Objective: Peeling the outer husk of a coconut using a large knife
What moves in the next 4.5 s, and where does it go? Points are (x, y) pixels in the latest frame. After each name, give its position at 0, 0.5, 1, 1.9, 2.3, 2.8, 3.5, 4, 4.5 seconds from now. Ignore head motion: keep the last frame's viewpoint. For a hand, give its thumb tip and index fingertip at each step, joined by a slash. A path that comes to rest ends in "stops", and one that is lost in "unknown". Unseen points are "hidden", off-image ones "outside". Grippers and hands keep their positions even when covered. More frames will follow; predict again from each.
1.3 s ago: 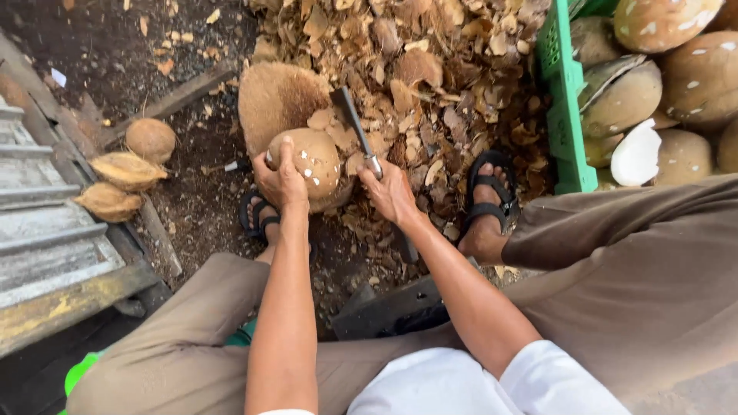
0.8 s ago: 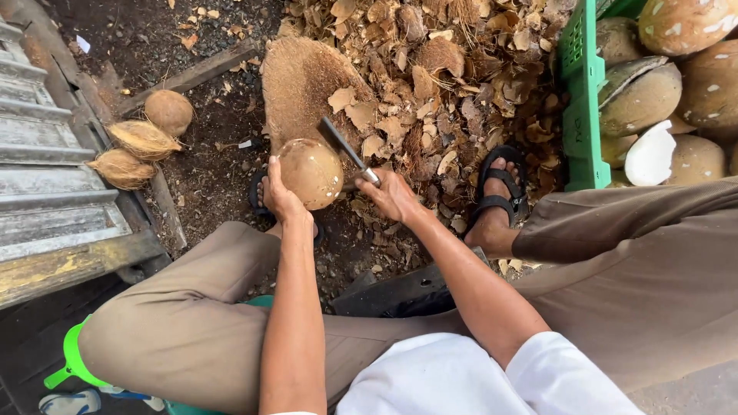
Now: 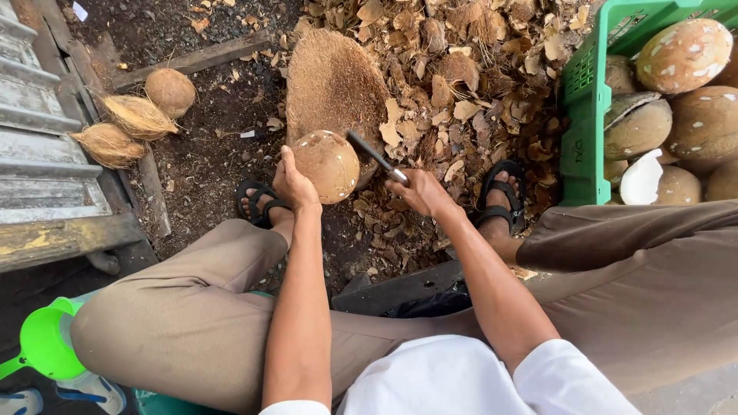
brown coconut with white spots: (324, 167) (325, 165) (335, 151) (341, 149) stops
large knife with dark blade: (382, 163) (377, 161) (393, 157) (400, 134) (400, 126) (394, 136) (393, 143) (392, 146) (399, 136)
left hand: (285, 147)/(295, 154) (294, 148)/(297, 167) (309, 128)/(302, 139) (332, 113)/(330, 122) (328, 112)/(327, 122) (330, 115)/(325, 123) (328, 111)/(322, 120) (312, 119)/(308, 129) (331, 122)/(320, 116)
right hand: (393, 184)/(398, 194) (377, 185)/(386, 199) (391, 183)/(401, 200) (396, 157)/(400, 172) (395, 150)/(398, 170) (390, 168)/(396, 181) (396, 176)/(397, 185) (390, 176)/(396, 189) (395, 158)/(392, 171)

